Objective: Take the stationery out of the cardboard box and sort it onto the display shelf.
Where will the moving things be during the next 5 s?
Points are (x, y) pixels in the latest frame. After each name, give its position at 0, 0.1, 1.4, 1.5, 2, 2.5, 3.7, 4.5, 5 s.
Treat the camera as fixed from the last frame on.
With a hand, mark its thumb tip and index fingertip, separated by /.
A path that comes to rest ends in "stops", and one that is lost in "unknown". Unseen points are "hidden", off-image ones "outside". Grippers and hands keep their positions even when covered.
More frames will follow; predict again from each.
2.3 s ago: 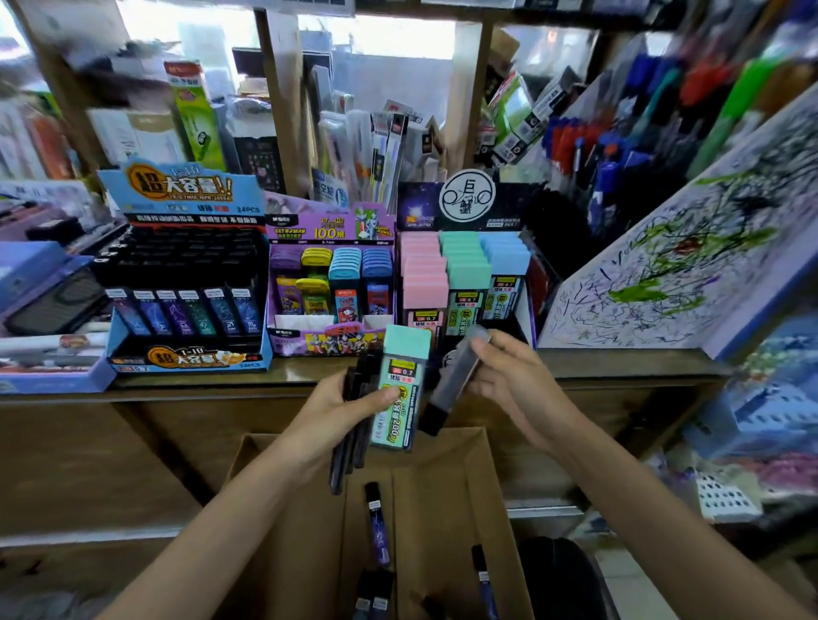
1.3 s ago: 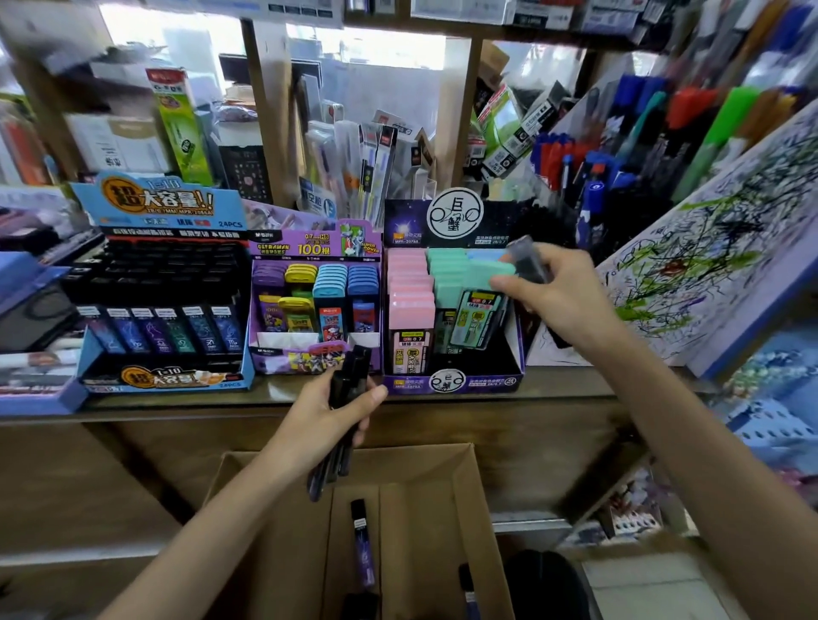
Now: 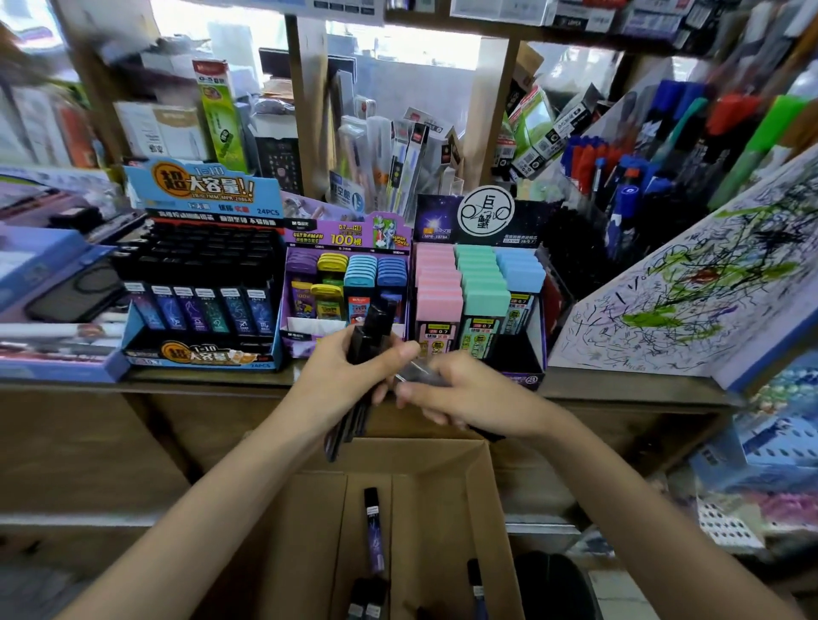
purple lead tube with black cap: (432, 382) (411, 381) (145, 293) (144, 296) (142, 305) stops
dark red lead tube with black cap: hidden hidden hidden hidden (119, 417) (141, 396) (163, 306) stops
violet-teal lead tube with black cap: hidden hidden hidden hidden hidden (96, 444) (110, 389) (169, 317) (178, 302)
purple-pink lead tube with black cap: (351, 387) (330, 393) (117, 457) (113, 456) (111, 462) (118, 455) (139, 438) (145, 407) (121, 422)
left hand: (418, 347)/(405, 351) (396, 355)/(381, 365) (98, 404)/(87, 411) (90, 398)/(95, 396) (84, 399)/(109, 383) (94, 384)/(122, 375) (80, 387)/(110, 366) (95, 367)/(116, 358) (66, 369)/(82, 386)
right hand: (395, 388)/(406, 408) (376, 396)/(380, 410) (119, 269)/(129, 250) (118, 273)/(128, 253) (115, 277)/(126, 249) (110, 334)/(111, 336) (140, 272)/(153, 255) (162, 271)/(159, 277) (162, 269)/(172, 260)

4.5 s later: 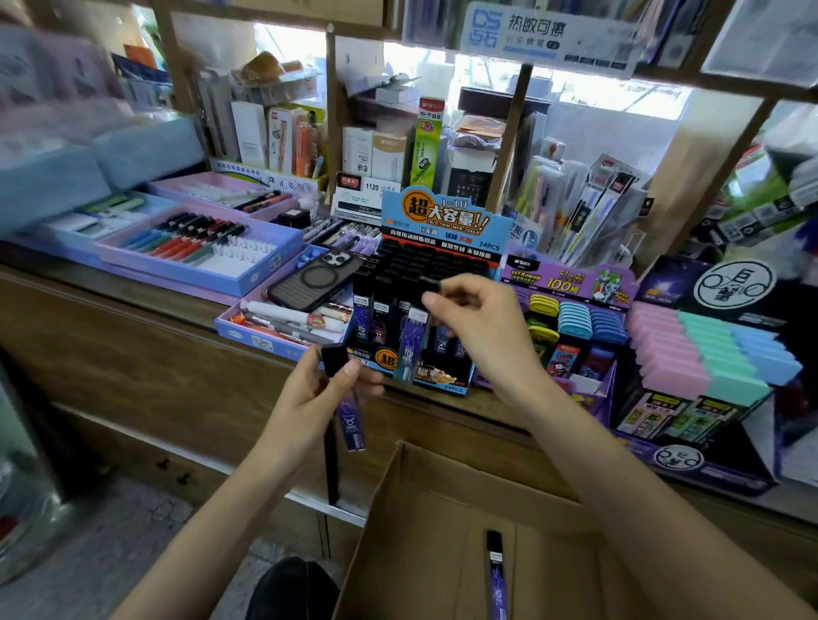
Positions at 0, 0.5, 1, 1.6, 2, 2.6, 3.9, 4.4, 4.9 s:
violet-teal lead tube with black cap: (413, 332) (401, 315) (406, 317) hidden hidden (401, 322) stops
purple-pink lead tube with black cap: (345, 400) (325, 408) (332, 403) (367, 377) (398, 350) (426, 322) (421, 328) stops
blue-capped lead refill case: hidden hidden hidden hidden hidden hidden outside outside (419, 612)
left hand: (356, 365)/(362, 358) (336, 362)/(336, 377) (341, 362)/(347, 368) (379, 343)/(392, 340) (412, 326)/(418, 312) (369, 363)/(343, 325) outside/(410, 614) outside (442, 604)/(437, 582)
right hand: (425, 292)/(424, 298) (405, 286)/(409, 278) (410, 285)/(411, 281) (400, 312)/(399, 335) (420, 309)/(421, 304) (437, 294)/(437, 286) outside outside outside

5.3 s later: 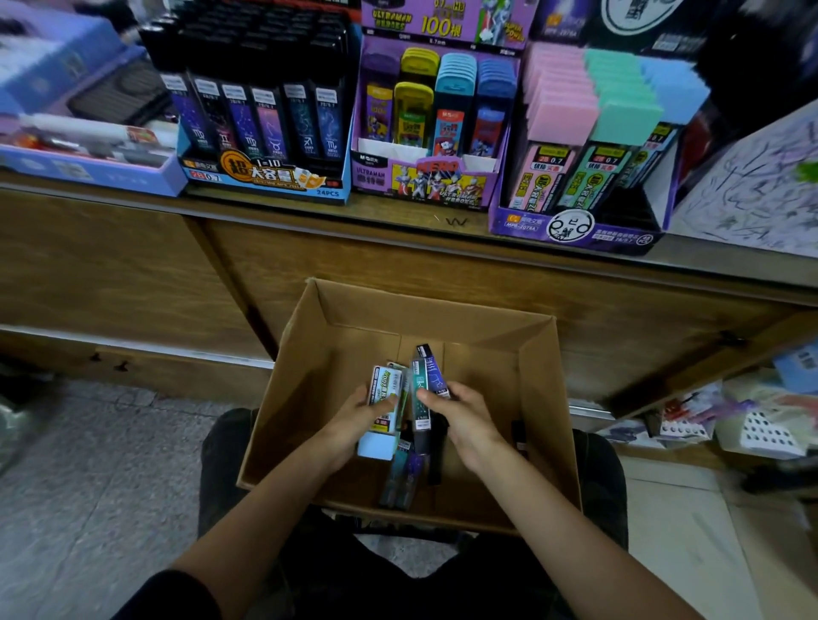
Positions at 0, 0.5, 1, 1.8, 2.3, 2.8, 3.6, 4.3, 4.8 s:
blue-capped lead refill case: (382, 413) (385, 416) (340, 364) (208, 273) (185, 277) (199, 265) (242, 255) (235, 253) (233, 255)
green-capped lead refill case: (397, 390) (378, 369) (354, 344) (217, 245) (190, 248) (203, 238) (245, 228) stops
indigo lead tube with black cap: (433, 376) (432, 373) (440, 337) (363, 116) (304, 95) (299, 121) stops
dark green lead tube with black cap: (421, 403) (405, 396) (362, 349) (237, 251) (216, 255) (227, 240) (230, 218) (338, 98) (329, 116)
left hand: (398, 398)/(393, 392) (413, 409)/(404, 397) (366, 360)/(358, 338) (228, 264)/(225, 236) (200, 265)/(205, 239) (212, 248)/(218, 225) (226, 213)/(253, 213) (232, 225)/(240, 209) (232, 231)/(239, 210)
right hand: (413, 395)/(417, 389) (416, 380)/(430, 380) (433, 354)/(430, 345) (361, 102)/(362, 108) (284, 78)/(283, 53) (284, 98)/(334, 124) (258, 247)/(268, 249) (338, 46)/(335, 26) (319, 75)/(320, 51)

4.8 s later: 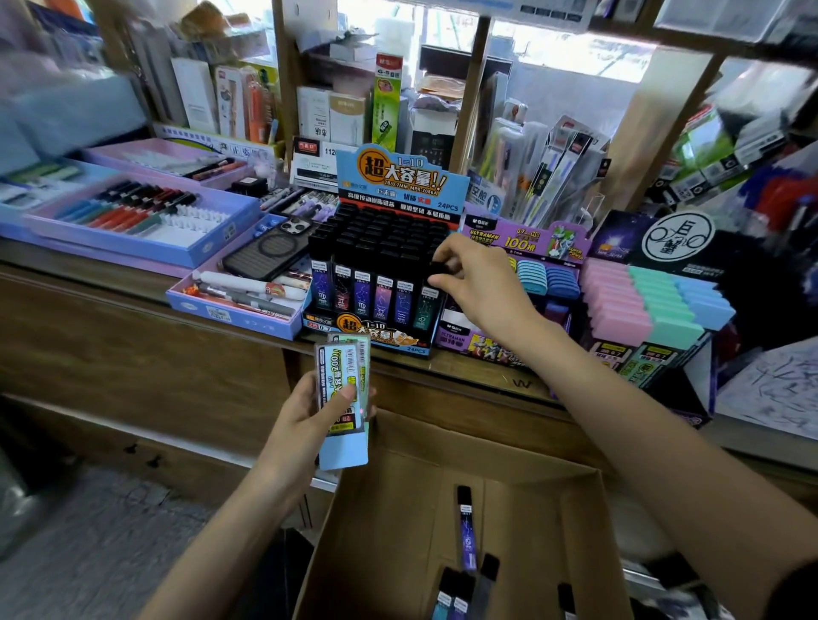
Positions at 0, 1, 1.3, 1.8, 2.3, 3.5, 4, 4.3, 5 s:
blue-capped lead refill case: (343, 405) (449, 402) (461, 429) (581, 454) (767, 339) (698, 335) stops
green-capped lead refill case: (359, 386) (460, 420) (466, 454) (558, 450) (648, 397) (704, 346) (666, 359) (658, 360) (658, 360)
blue lead tube with black cap: (567, 603) (567, 603) (567, 603) (567, 603) (567, 603) (567, 603) (567, 603) (567, 603) (551, 595)
left hand: (351, 389)/(352, 366) (448, 426)/(442, 411) (468, 432)/(467, 415) (582, 441)/(582, 411) (645, 377)/(648, 359) (708, 338)/(712, 315) (595, 338)/(612, 311) (602, 343)/(617, 312) (459, 578)/(458, 540)
right hand: (430, 274)/(432, 257) (489, 413)/(500, 401) (508, 445)/(517, 434) (588, 413)/(578, 404) (783, 319)/(803, 313) (711, 334)/(702, 319) (681, 354)/(670, 331) (674, 351)/(676, 363) (538, 599)/(544, 564)

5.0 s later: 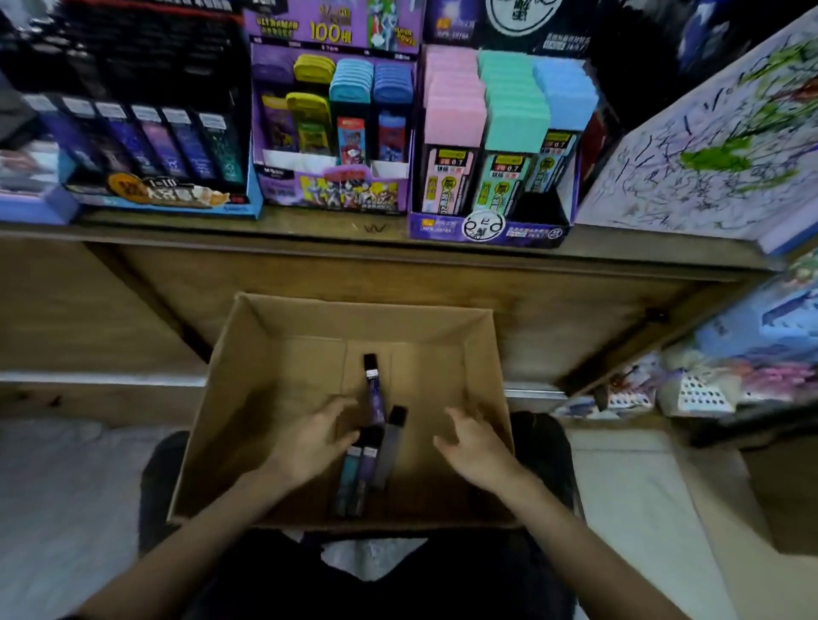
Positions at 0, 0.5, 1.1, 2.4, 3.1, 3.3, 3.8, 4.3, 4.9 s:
teal lead tube with black cap: (348, 476) (347, 471) (362, 474) (65, 190) outside (13, 116) (32, 123) (46, 127) (45, 130)
blue lead tube with black cap: (455, 428) (441, 422) (412, 423) (208, 164) (62, 108) (64, 112) (68, 109) (79, 133) (80, 133)
left hand: (356, 431)/(356, 400) (369, 456)/(360, 435) (376, 464)/(348, 440) (68, 161)/(93, 169) outside (15, 102)/(10, 86) (51, 115)/(18, 98) (67, 157)/(51, 139) (216, 338)/(218, 320)
right hand: (431, 430)/(442, 401) (425, 458)/(430, 409) (407, 433)/(421, 419) (215, 139)/(189, 132) (71, 96)/(69, 75) (72, 95)/(68, 80) (66, 86)/(72, 67) (76, 113)/(103, 129) (328, 311)/(320, 301)

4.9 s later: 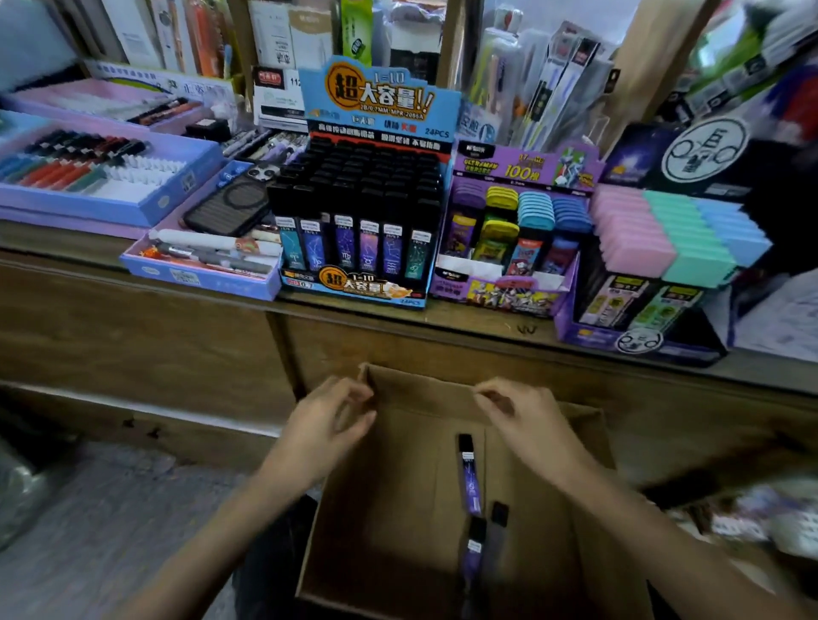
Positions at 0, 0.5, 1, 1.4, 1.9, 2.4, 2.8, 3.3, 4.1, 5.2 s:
grey-backed lead tube with black cap: (492, 543) (492, 543) (515, 545) (564, 507) (568, 514) (545, 474) (481, 394) (407, 344) (332, 220) (329, 238)
bright purple lead tube with black cap: (470, 474) (470, 474) (469, 477) (471, 469) (465, 522) (450, 467) (433, 375) (364, 357) (254, 340) (265, 354)
dark purple lead tube with black cap: (473, 560) (473, 560) (473, 560) (473, 560) (483, 532) (485, 473) (466, 373) (388, 347) (252, 330) (257, 345)
left hand: (371, 415)/(373, 398) (457, 487)/(450, 460) (488, 462)/(450, 440) (481, 473)/(471, 462) (472, 542)/(448, 522) (466, 442)/(476, 454) (488, 403)/(459, 377) (422, 353)/(412, 359) (264, 297)/(290, 301) (275, 306)/(309, 316)
right hand: (473, 401)/(462, 390) (490, 526)/(498, 486) (507, 527)/(515, 503) (556, 489)/(554, 466) (553, 490)/(554, 474) (536, 446)/(534, 428) (474, 362)/(479, 347) (419, 300)/(405, 306) (339, 195)/(334, 187) (332, 219)/(371, 248)

